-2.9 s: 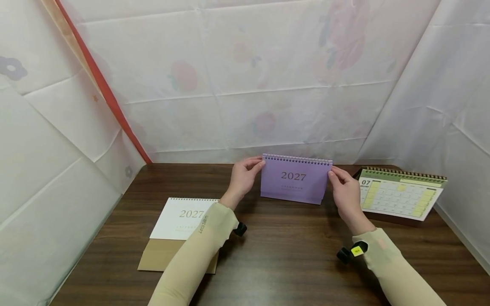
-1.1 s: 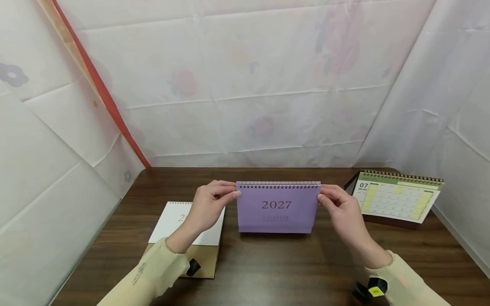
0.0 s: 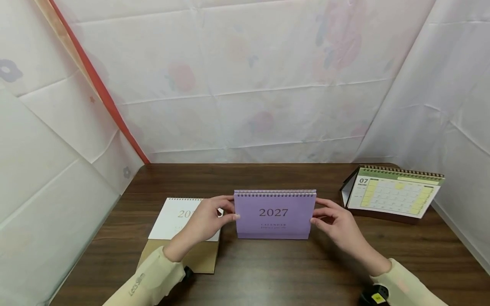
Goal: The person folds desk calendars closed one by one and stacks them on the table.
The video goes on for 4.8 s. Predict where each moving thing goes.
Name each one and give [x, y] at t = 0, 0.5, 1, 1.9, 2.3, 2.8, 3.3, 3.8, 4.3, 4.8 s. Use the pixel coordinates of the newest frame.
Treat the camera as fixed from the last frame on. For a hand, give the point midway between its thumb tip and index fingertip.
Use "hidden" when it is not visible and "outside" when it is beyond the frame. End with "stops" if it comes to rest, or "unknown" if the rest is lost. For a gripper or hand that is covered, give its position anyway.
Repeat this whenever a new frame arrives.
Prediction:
purple desk calendar: [274, 214] [274, 215] [274, 215] [276, 212] [275, 222] [274, 233] stops
left hand: [231, 218] [230, 224] [230, 225] [233, 206] [234, 211] [236, 221] [238, 222] [240, 231] [249, 247] [250, 252]
right hand: [304, 219] [304, 224] [303, 226] [307, 207] [303, 215] [300, 225] [300, 225] [295, 238] [288, 256] [287, 260]

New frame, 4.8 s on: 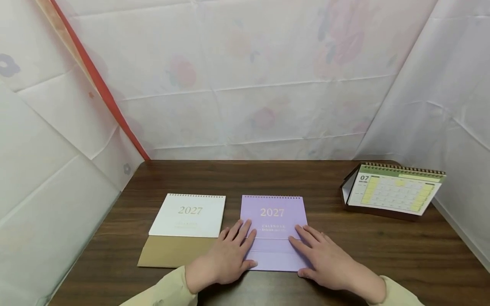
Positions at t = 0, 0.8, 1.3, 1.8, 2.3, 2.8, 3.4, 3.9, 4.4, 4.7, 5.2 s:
purple desk calendar: [274, 231] [274, 231] [275, 231] [274, 227] [275, 226] [273, 227] [253, 228] [223, 225] [202, 229] [192, 229] [186, 229]
left hand: [250, 248] [241, 236] [235, 231] [239, 217] [240, 212] [235, 211] [217, 213] [189, 212] [168, 215] [158, 215] [152, 215]
right hand: [287, 257] [291, 245] [297, 245] [297, 246] [298, 239] [302, 221] [283, 218] [251, 216] [229, 219] [218, 219] [213, 217]

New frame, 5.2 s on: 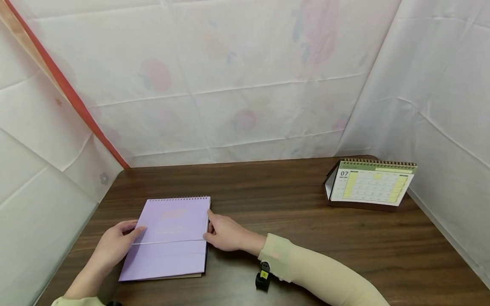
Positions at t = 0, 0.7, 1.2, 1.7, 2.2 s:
left hand: [133, 225] [130, 228] [137, 220] [185, 217] [244, 207]
right hand: [198, 222] [197, 227] [202, 228] [242, 225] [314, 194]

